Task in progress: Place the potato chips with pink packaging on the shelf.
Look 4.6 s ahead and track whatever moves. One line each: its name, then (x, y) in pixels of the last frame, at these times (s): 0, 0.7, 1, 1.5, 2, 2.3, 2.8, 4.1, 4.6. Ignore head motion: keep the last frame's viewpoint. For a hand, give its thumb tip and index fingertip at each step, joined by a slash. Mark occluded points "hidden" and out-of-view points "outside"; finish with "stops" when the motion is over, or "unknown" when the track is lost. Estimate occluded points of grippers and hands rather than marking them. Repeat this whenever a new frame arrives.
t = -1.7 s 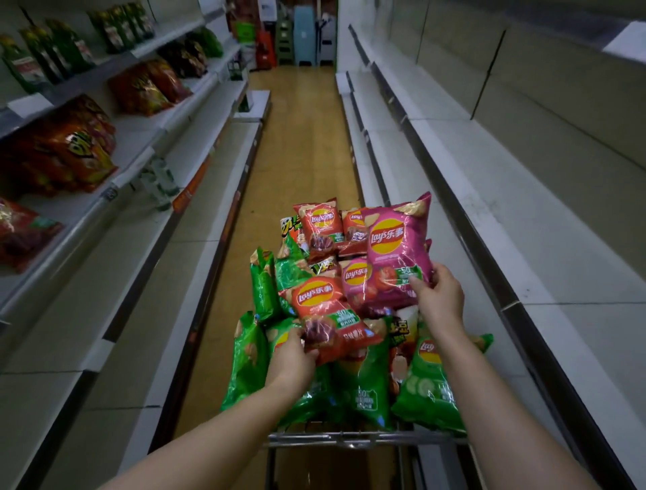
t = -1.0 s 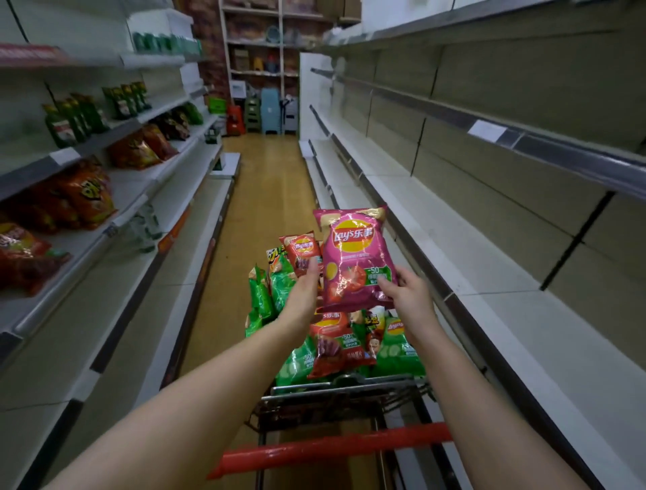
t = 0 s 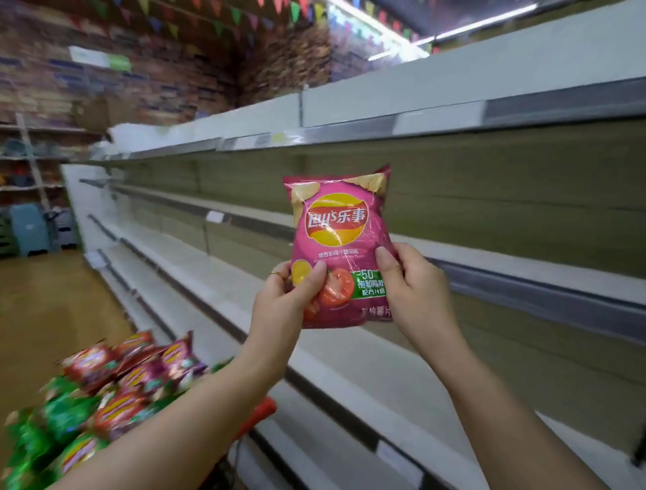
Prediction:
pink Lay's chip bag: (339, 250) outside outside outside outside outside outside hidden hidden
left hand: (341, 264)/(336, 260) outside outside outside outside outside outside (144, 334)/(144, 319) (83, 367)/(82, 358)
right hand: (392, 244)/(382, 254) outside outside outside outside outside outside (176, 285)/(159, 286) (127, 317)/(119, 322)

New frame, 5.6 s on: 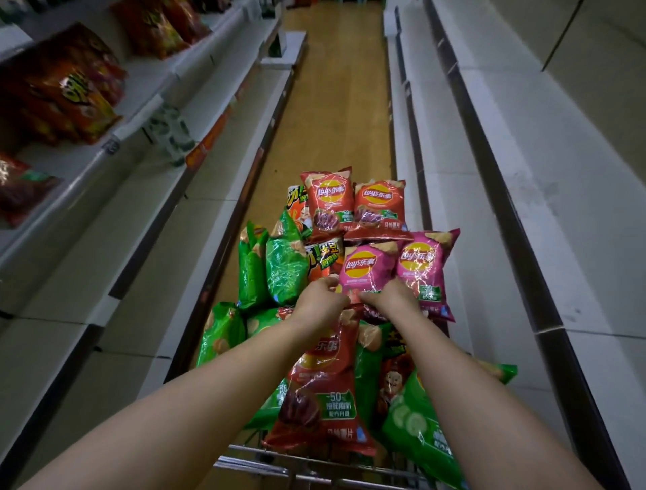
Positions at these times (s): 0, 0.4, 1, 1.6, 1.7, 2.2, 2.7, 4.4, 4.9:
pink Lay's chip bag: (365, 273) (377, 274) (365, 245) hidden hidden hidden hidden hidden hidden
left hand: (348, 299)/(342, 287) (351, 309)/(346, 302) (335, 266)/(306, 250) unknown
right hand: (355, 291)/(388, 290) (368, 287)/(397, 286) (369, 273)/(388, 263) unknown

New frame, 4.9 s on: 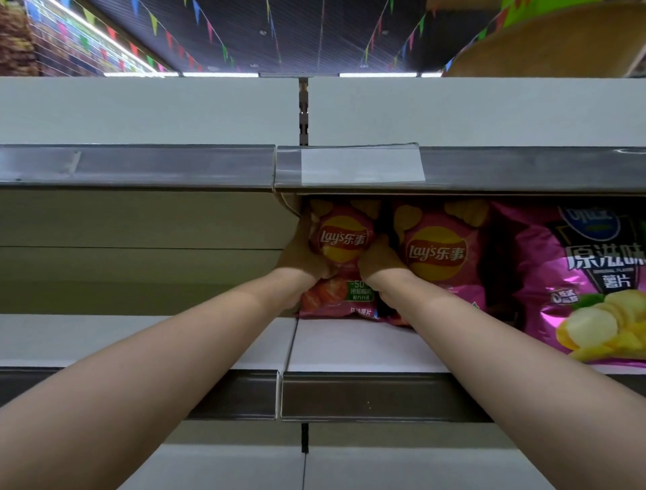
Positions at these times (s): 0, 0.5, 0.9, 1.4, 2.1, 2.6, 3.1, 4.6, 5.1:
pink Lay's chip bag: (342, 259) (343, 260) (347, 260) (359, 265) (354, 262) (389, 250) stops
left hand: (337, 266)/(308, 208) (341, 305)/(317, 274) (354, 292)/(326, 280) (406, 312)/(373, 268) (387, 306)/(361, 280) (283, 347)/(290, 333) unknown
right hand: (361, 260)/(369, 254) (367, 250)/(371, 241) (385, 257)/(385, 257) (469, 303)/(452, 272) (442, 296)/(436, 255) (342, 301)/(315, 272) unknown

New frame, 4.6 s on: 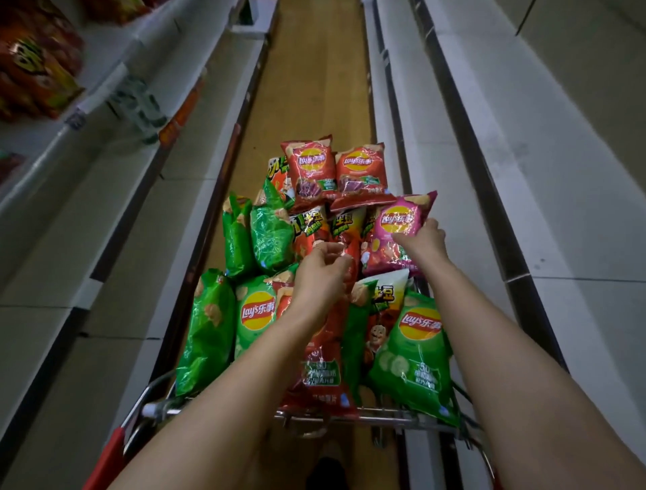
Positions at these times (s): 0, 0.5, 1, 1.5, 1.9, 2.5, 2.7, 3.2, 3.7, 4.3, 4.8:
pink Lay's chip bag: (394, 234) (394, 232) (403, 251) hidden hidden hidden hidden hidden hidden hidden hidden
left hand: (346, 252)/(345, 247) (345, 256)/(339, 246) (324, 311)/(313, 287) unknown
right hand: (391, 234)/(425, 222) (398, 242)/(424, 220) (408, 274)/(440, 242) unknown

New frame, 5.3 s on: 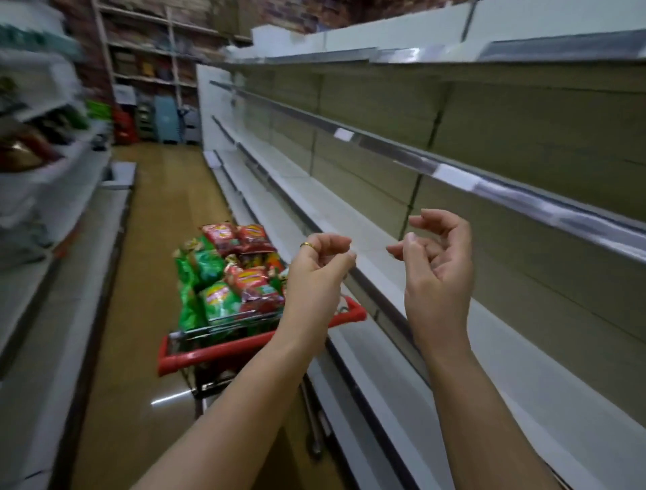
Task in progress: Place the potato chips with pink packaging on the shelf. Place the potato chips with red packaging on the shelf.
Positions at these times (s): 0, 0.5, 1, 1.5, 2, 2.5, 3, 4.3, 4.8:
red Lay's chip bag: (253, 288) (253, 288) (253, 288) (260, 286) (258, 282) (262, 241) (286, 203) outside outside
left hand: (347, 253)/(347, 243) (253, 244)/(252, 239) (245, 257)/(240, 254) (248, 274)/(232, 276) (260, 272)/(251, 279) (263, 236)/(263, 249) (288, 210)/(287, 214) outside outside
right hand: (400, 234)/(408, 216) (306, 228)/(306, 219) (292, 242)/(292, 239) (261, 272)/(272, 269) (257, 273)/(271, 268) (263, 239)/(276, 231) (294, 193)/(301, 196) outside outside

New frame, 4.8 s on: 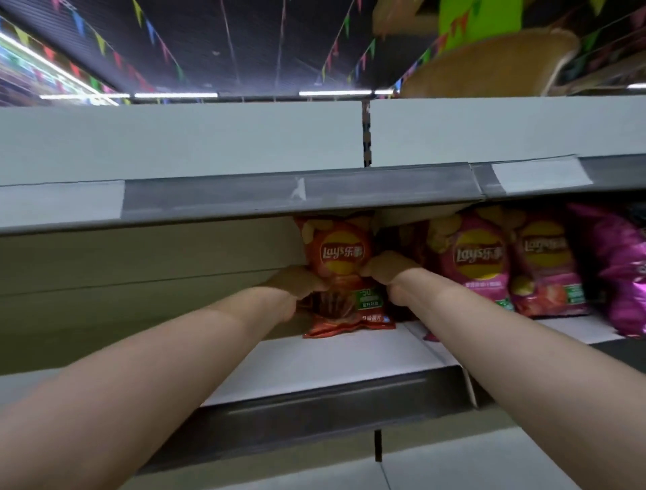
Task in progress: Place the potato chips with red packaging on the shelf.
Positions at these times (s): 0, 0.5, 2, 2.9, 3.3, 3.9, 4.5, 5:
left hand: (333, 288)/(331, 283) (329, 281)/(326, 269) (159, 371)/(157, 341) unknown
right hand: (346, 268)/(354, 263) (346, 260)/(348, 265) (173, 299)/(136, 309) unknown

